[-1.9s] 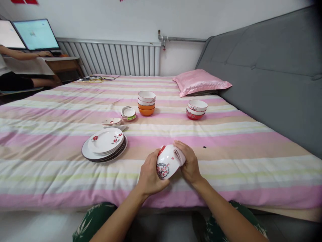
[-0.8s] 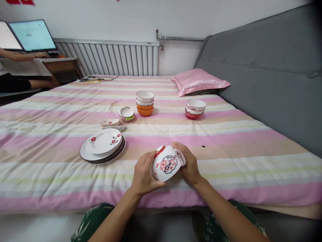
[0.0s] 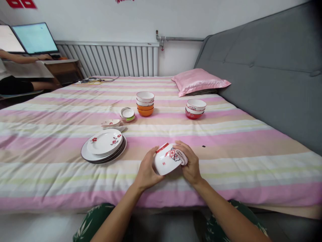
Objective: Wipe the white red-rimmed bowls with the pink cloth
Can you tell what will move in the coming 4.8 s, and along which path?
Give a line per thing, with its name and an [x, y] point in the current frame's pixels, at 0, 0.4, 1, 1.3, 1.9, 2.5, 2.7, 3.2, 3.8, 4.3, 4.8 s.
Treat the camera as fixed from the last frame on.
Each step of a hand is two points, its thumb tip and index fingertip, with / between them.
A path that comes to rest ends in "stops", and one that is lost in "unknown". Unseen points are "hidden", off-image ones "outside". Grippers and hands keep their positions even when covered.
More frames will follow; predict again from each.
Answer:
white red-rimmed floral bowl: [167, 159] [164, 163] [163, 165] [165, 163] [169, 159] [166, 162] [165, 162] [166, 163] [171, 158] [172, 166] [171, 166]
pink cloth: [183, 157] [178, 155] [172, 167] [177, 162] [185, 154] [182, 158] [180, 161] [177, 165] hidden hidden [185, 154]
left hand: [164, 173]/[160, 148] [160, 175]/[158, 154] [166, 174]/[160, 155] [172, 176]/[161, 151] [167, 171]/[160, 148] [164, 174]/[160, 152] [165, 174]/[160, 152] [170, 174]/[162, 152] [170, 177]/[161, 149] [167, 183]/[164, 153] [168, 180]/[162, 152]
right hand: [177, 156]/[174, 147] [175, 161]/[170, 147] [169, 164]/[162, 156] [174, 160]/[168, 152] [180, 157]/[175, 146] [177, 160]/[173, 148] [176, 160]/[171, 149] [175, 160]/[168, 153] [176, 153]/[176, 147] [179, 149]/[173, 147] [176, 155]/[175, 147]

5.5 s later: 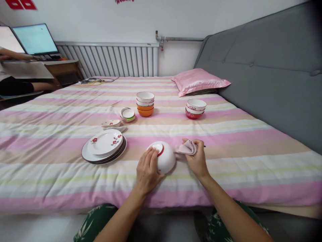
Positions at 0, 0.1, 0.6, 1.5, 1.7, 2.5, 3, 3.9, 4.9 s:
pink cloth: [186, 148] [186, 148] [181, 147] [164, 155] [164, 157] [173, 143] [165, 154] [170, 160] [163, 154]
left hand: [165, 167]/[160, 150] [165, 168]/[164, 152] [178, 186]/[172, 157] [170, 169]/[156, 150] [170, 169]/[156, 150] [172, 171]/[157, 150] [171, 171]/[158, 150] [172, 172]/[157, 150] [168, 169]/[157, 150]
right hand: [183, 150]/[190, 143] [184, 149]/[192, 143] [183, 150]/[180, 142] [171, 157]/[160, 154] [172, 158]/[160, 157] [180, 150]/[171, 140] [173, 157]/[162, 153] [176, 160]/[169, 161] [161, 162]/[157, 151]

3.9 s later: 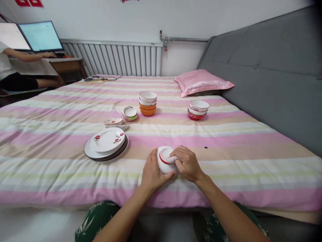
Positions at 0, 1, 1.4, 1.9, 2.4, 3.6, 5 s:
pink cloth: [172, 159] [165, 153] [164, 154] [171, 160] [175, 162] [176, 150] [172, 167]
left hand: [173, 172]/[159, 149] [170, 169]/[159, 149] [169, 169]/[159, 149] [171, 169]/[159, 150] [173, 171]/[159, 149] [173, 170]/[159, 149] [157, 171]/[159, 149]
right hand: [178, 159]/[170, 160] [163, 161]/[159, 150] [164, 162]/[159, 154] [165, 163]/[162, 160] [170, 165]/[165, 161] [178, 154]/[173, 145] [158, 180]/[149, 169]

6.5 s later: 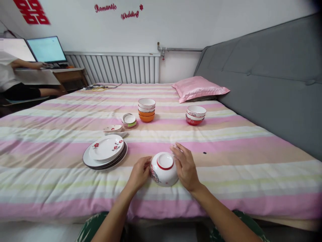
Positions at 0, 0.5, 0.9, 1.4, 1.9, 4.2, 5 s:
white red-rimmed floral bowl: [165, 169] [164, 169] [167, 168] [171, 168] [166, 163] [171, 167] [172, 168]
pink cloth: [176, 149] [167, 161] [172, 160] [180, 159] [182, 153] [167, 161] [180, 151]
left hand: [149, 168]/[154, 158] [150, 168]/[157, 158] [156, 167]/[158, 157] [163, 163]/[162, 160] [164, 173]/[164, 156] [174, 181]/[172, 179] [177, 184]/[173, 184]
right hand: [177, 158]/[171, 148] [162, 166]/[163, 152] [168, 163]/[168, 153] [175, 163]/[174, 153] [183, 159]/[181, 145] [160, 180]/[154, 172] [183, 148]/[176, 146]

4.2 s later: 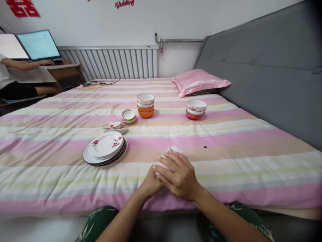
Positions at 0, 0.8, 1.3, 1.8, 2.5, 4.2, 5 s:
white red-rimmed floral bowl: [171, 162] [172, 163] [170, 161] [181, 159] [171, 161] hidden [156, 151]
pink cloth: [167, 157] [180, 146] [169, 150] [187, 142] [171, 149] [156, 158] [154, 161]
left hand: [175, 175]/[173, 173] [178, 179]/[173, 178] [178, 170]/[174, 171] [179, 175]/[179, 176] [175, 176]/[172, 171] unknown
right hand: [160, 175]/[154, 167] [182, 143]/[175, 141] [169, 159]/[162, 150] [190, 142]/[184, 138] [169, 163]/[162, 155] [156, 167]/[149, 161] [154, 169]/[146, 166]

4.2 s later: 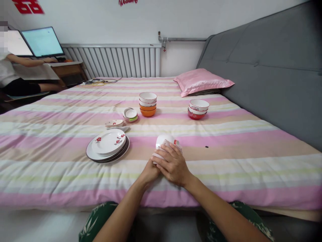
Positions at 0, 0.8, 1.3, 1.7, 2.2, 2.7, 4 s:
white red-rimmed floral bowl: hidden [158, 149] [156, 149] [155, 150] [158, 153] [166, 159] [164, 157]
pink cloth: [158, 156] [156, 158] [164, 148] [165, 155] [172, 159] [179, 150] [192, 138]
right hand: [158, 164]/[152, 159] [156, 167]/[148, 163] [162, 163]/[155, 155] [166, 161]/[164, 148] [171, 161]/[171, 147] [178, 151]/[175, 142] [186, 142]/[192, 140]

